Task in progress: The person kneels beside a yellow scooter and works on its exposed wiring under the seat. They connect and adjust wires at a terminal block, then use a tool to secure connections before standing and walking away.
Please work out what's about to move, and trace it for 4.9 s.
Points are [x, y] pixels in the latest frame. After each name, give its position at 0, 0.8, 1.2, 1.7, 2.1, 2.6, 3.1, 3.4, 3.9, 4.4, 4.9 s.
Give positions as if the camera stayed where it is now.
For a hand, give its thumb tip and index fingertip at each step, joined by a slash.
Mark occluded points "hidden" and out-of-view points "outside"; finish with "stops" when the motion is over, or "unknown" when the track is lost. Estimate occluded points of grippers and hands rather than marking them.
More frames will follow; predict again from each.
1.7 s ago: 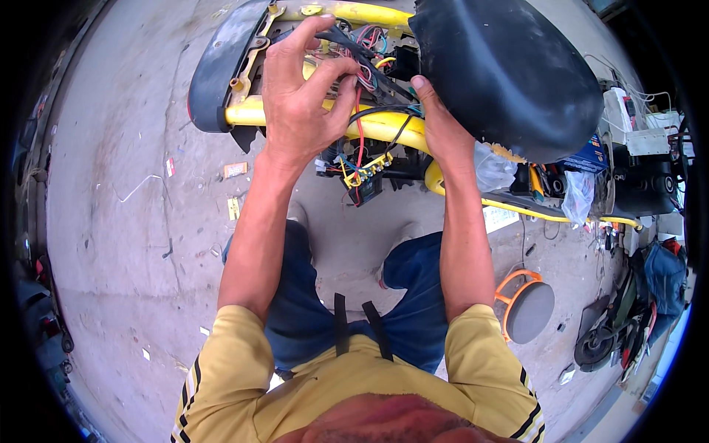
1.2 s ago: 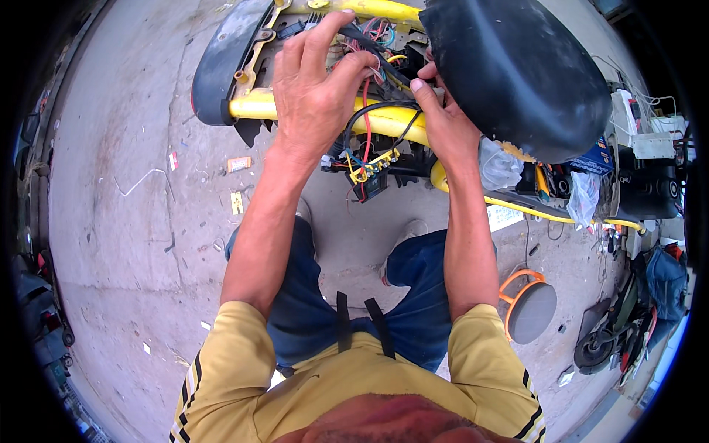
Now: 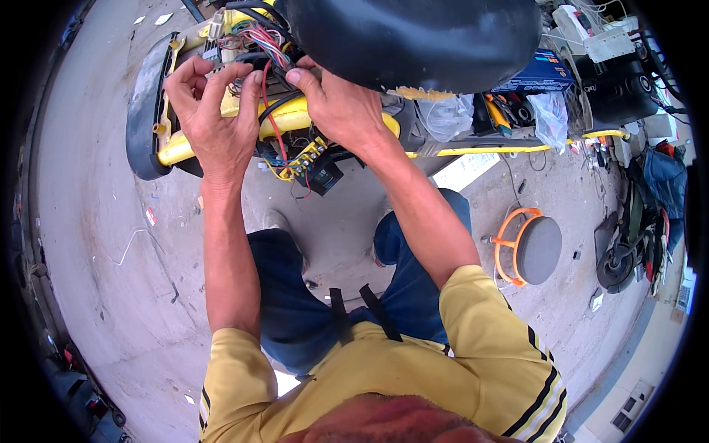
black scooter seat: [412, 35] [413, 13] [408, 8] [409, 7] [410, 5] [413, 7] [417, 15] [419, 15] [428, 18] [424, 20] [451, 35]
multicolored wiring harness: [268, 51] [287, 43] [281, 45] [288, 42] [281, 43] [286, 44] [280, 46] [278, 44] [281, 43] [279, 41] [303, 61]
left hand: [256, 75]/[245, 66] [281, 86]/[265, 89] [260, 91]/[253, 93] [248, 95]/[251, 81] [242, 99]/[252, 80] [243, 86]/[252, 75] [255, 88]/[253, 79] [283, 76]/[260, 76] [299, 62]/[265, 88] [291, 67]/[264, 83] [286, 63]/[265, 78]
right hand: [289, 74]/[304, 68] [313, 63]/[320, 52] [310, 69]/[316, 67] [316, 64]/[322, 58] [311, 65]/[321, 64] [316, 68]/[320, 62] [338, 71]/[330, 44] [341, 68]/[338, 47] [372, 89]/[372, 71] [372, 83]/[363, 62] [396, 76]/[399, 65]

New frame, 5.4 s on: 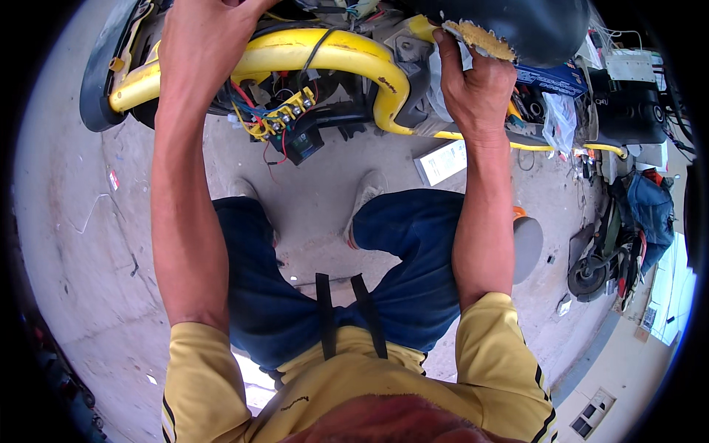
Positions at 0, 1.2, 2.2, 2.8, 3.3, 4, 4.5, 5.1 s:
black scooter seat: [510, 24] [474, 1] outside outside [460, 2] outside outside [452, 3]
multicolored wiring harness: [316, 6] outside outside outside outside outside outside outside
left hand: outside/[252, 8] outside/[256, 10] [276, 3]/[257, 2] [320, 12]/outside [306, 7]/outside [305, 25]/[309, 12] [320, 65]/[323, 35] [280, 51]/[276, 27]
right hand: [438, 37]/[442, 23] [386, 30]/[394, 21] [380, 29]/[392, 19] [396, 32]/[397, 22] [377, 27]/[372, 19] [373, 41]/[370, 27] [371, 47]/[375, 35] [380, 46]/[384, 45]

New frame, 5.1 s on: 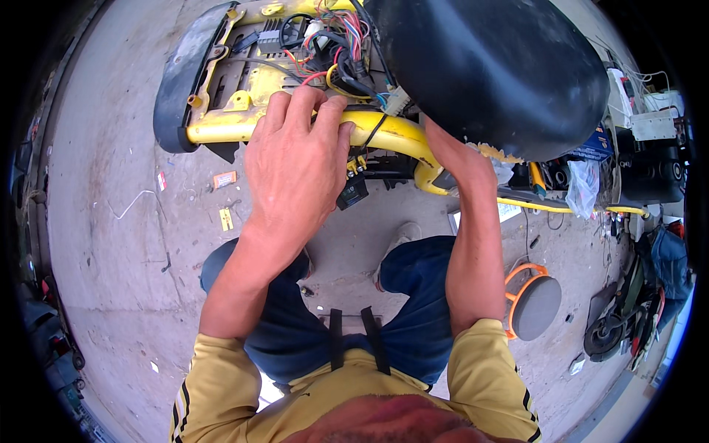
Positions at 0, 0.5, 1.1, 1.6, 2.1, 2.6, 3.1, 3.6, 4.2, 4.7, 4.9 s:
black scooter seat: [492, 75] [492, 77] [482, 81] [482, 86] [482, 88] [488, 89] [497, 97] [505, 90] [505, 96] [514, 96] [515, 90]
multicolored wiring harness: [343, 49] [341, 52] [336, 36] [330, 42] [336, 44] [332, 45] [312, 56] [306, 60] [315, 62] [309, 66] [307, 62]
left hand: [342, 126]/[340, 105] [338, 116]/[343, 104] [355, 98]/[360, 45] [370, 100]/[380, 83] [377, 95]/[377, 88] [376, 97]/[379, 84] [376, 97]/[375, 84] [380, 94]/[381, 84] [396, 100]/[400, 82] [402, 106]/[410, 83] [400, 102]/[403, 86]
right hand: [425, 115]/[430, 111] [407, 112]/[407, 108] [421, 138]/[429, 129] [425, 139]/[431, 128] [428, 131]/[431, 122] [440, 121]/[438, 111] [432, 113]/[432, 104] [441, 114]/[446, 104] [444, 112]/[447, 99] [434, 107]/[431, 99] [429, 104]/[432, 100]

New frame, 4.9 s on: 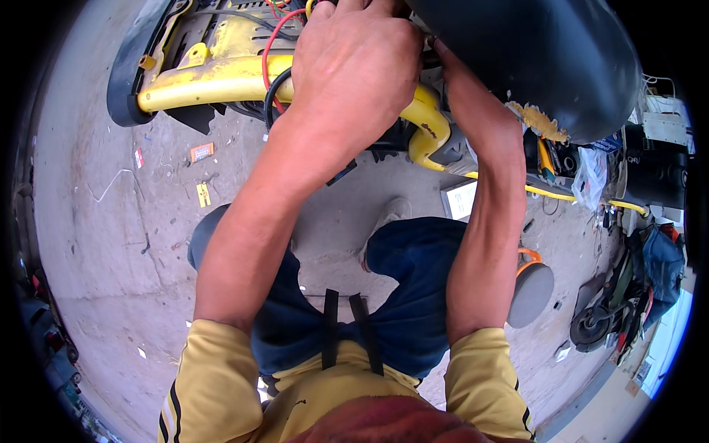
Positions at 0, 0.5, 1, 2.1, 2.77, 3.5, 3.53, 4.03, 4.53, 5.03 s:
black scooter seat: [536, 61] [534, 58] [531, 59] [519, 43] [520, 36] [550, 61] [548, 59] [541, 66] [519, 34] [537, 9]
multicolored wiring harness: [288, 9] [290, 7] [290, 6] outside outside [399, 25] [398, 23] [376, 18] outside outside
left hand: [402, 56]/[406, 37] [401, 47]/[406, 32] [386, 32]/[400, 28] [328, 16]/[348, 8] [318, 25]/[331, 15] outside/[352, 4] outside/[351, 4] outside/[343, 9] [363, 8]/[341, 18] [336, 9]/[318, 16]
right hand: [434, 65]/[437, 61] [447, 57]/[448, 81] [438, 73]/[434, 65] [430, 71]/[426, 67] [462, 62]/[450, 69] [520, 80]/[518, 73] [521, 80]/[520, 73] [503, 77]/[504, 67] [430, 46]/[438, 38] [460, 54]/[456, 48]

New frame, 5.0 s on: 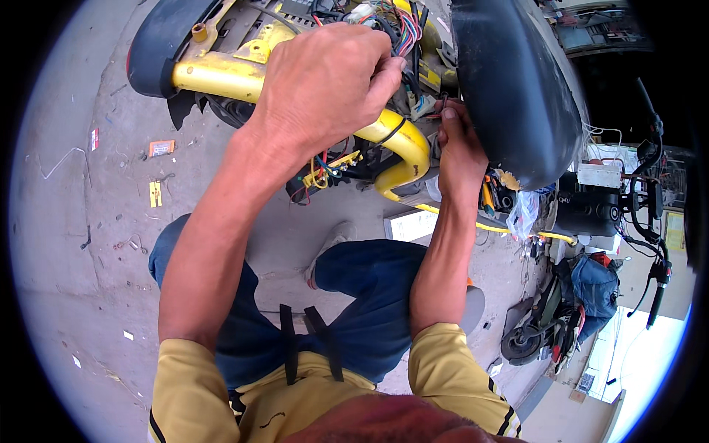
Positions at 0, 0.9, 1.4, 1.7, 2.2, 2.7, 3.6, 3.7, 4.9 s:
black scooter seat: [514, 89] [501, 104] [491, 99] [494, 100] [493, 84] [490, 91] [494, 88] [494, 88] [498, 96]
multicolored wiring harness: [401, 31] [383, 38] [373, 32] stops
left hand: [389, 62]/[370, 60] [392, 66]/[370, 61] [372, 35]/[346, 46] [370, 27]/[326, 59] outside unknown
right hand: [445, 111]/[441, 105] [428, 114]/[428, 105] [427, 108]/[427, 99] [430, 113]/[432, 101] [426, 121]/[429, 109] [425, 114]/[431, 106] [421, 113]/[429, 107] [421, 111]/[429, 105] [415, 94]/[424, 85]

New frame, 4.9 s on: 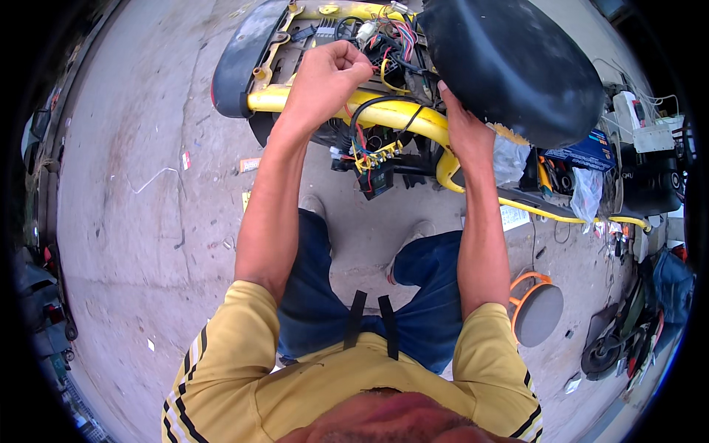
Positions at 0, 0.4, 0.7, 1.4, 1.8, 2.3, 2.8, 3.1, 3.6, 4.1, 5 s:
black scooter seat: [512, 71] [512, 72] [512, 74] [513, 72] [514, 68] [514, 56] [516, 64] [520, 73] [520, 70] [516, 64] [514, 61]
multicolored wiring harness: [392, 49] [389, 47] [388, 47] [398, 46] [408, 50] [418, 42] [410, 44] stops
left hand: [366, 69]/[365, 72] [379, 65]/[359, 72] [369, 65]/[363, 62] [373, 81]/[387, 62] [380, 86]/[389, 77] [381, 79]/[398, 69] [367, 63]/[379, 55] [363, 67]/[368, 52] [363, 73]/[372, 64] [385, 78]/[372, 66] [385, 91]/[388, 82]
right hand: [437, 87]/[448, 79] [419, 89]/[434, 77] [405, 100]/[428, 76] [418, 86]/[425, 74] [416, 81]/[424, 67] [432, 87]/[435, 70] [432, 87]/[441, 68] [431, 86]/[441, 71] [433, 84]/[441, 69] [428, 88]/[439, 69] [424, 80]/[429, 68]

